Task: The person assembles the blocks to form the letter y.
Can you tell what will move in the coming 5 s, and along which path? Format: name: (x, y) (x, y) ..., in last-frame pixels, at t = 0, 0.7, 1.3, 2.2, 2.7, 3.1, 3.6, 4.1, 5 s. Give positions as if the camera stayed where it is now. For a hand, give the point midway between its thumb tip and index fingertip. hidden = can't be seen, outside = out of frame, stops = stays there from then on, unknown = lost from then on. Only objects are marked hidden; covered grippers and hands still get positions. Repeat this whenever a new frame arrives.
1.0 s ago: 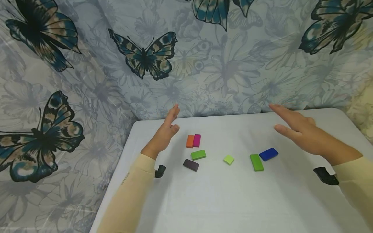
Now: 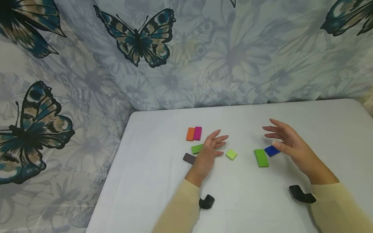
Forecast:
green rectangular block: (261, 158) (261, 158) (261, 157) (260, 151) (247, 146) (242, 145) (241, 147) (238, 147) (238, 147)
left hand: (222, 136) (236, 155) (237, 159) (234, 157) stops
right hand: (279, 132) (261, 154) (262, 157) (260, 150) (248, 145) (243, 144) stops

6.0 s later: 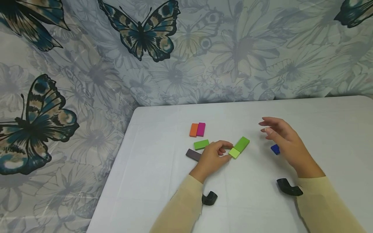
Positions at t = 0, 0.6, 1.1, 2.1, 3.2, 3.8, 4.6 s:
blue rectangular block: (276, 149) (276, 149) (276, 149) (280, 147) (282, 141) (279, 136) (267, 132)
right hand: (270, 124) (293, 121) (299, 128) (283, 143) (289, 139) (288, 135) (276, 130)

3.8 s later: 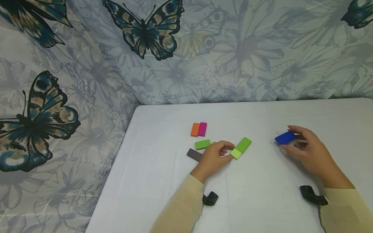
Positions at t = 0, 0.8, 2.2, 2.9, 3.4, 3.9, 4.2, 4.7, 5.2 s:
blue rectangular block: (285, 138) (273, 132) (255, 134) stops
right hand: (291, 136) (279, 131) (265, 132) (263, 132) (263, 132) (263, 133) (262, 133) (262, 135) (263, 137)

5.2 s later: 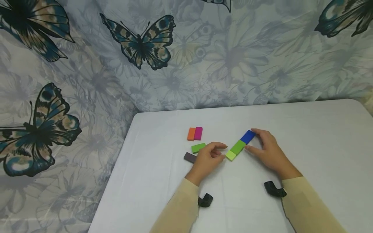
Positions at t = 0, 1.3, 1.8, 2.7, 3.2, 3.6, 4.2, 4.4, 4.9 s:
left hand: (231, 152) (204, 145) (207, 147) (209, 151) (210, 149) (211, 149) (212, 151) (211, 151) (212, 148)

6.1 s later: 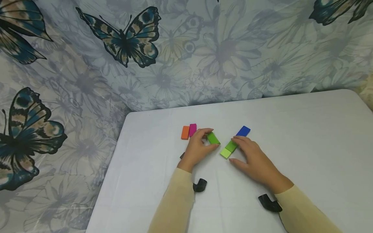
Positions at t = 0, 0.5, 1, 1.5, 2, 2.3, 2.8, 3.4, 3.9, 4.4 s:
left hand: (221, 138) (221, 138) (222, 139) (221, 139) (220, 139) (219, 139) (222, 140) (222, 141) (220, 137) (197, 132)
right hand: (236, 151) (234, 163) (232, 163) (231, 166) stops

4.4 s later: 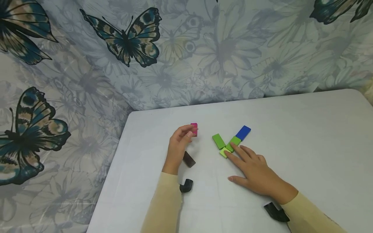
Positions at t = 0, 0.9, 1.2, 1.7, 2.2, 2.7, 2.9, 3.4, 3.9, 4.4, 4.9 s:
dark brown rectangular block: (189, 159) (189, 159) (189, 159) (189, 159) (192, 158) (192, 157) (192, 155) (193, 148) (203, 138) (209, 127) (215, 121)
left hand: (198, 130) (185, 141) (194, 147) (192, 155) (199, 157) (199, 157) (199, 155) (198, 147) (205, 137) (211, 127) (217, 122)

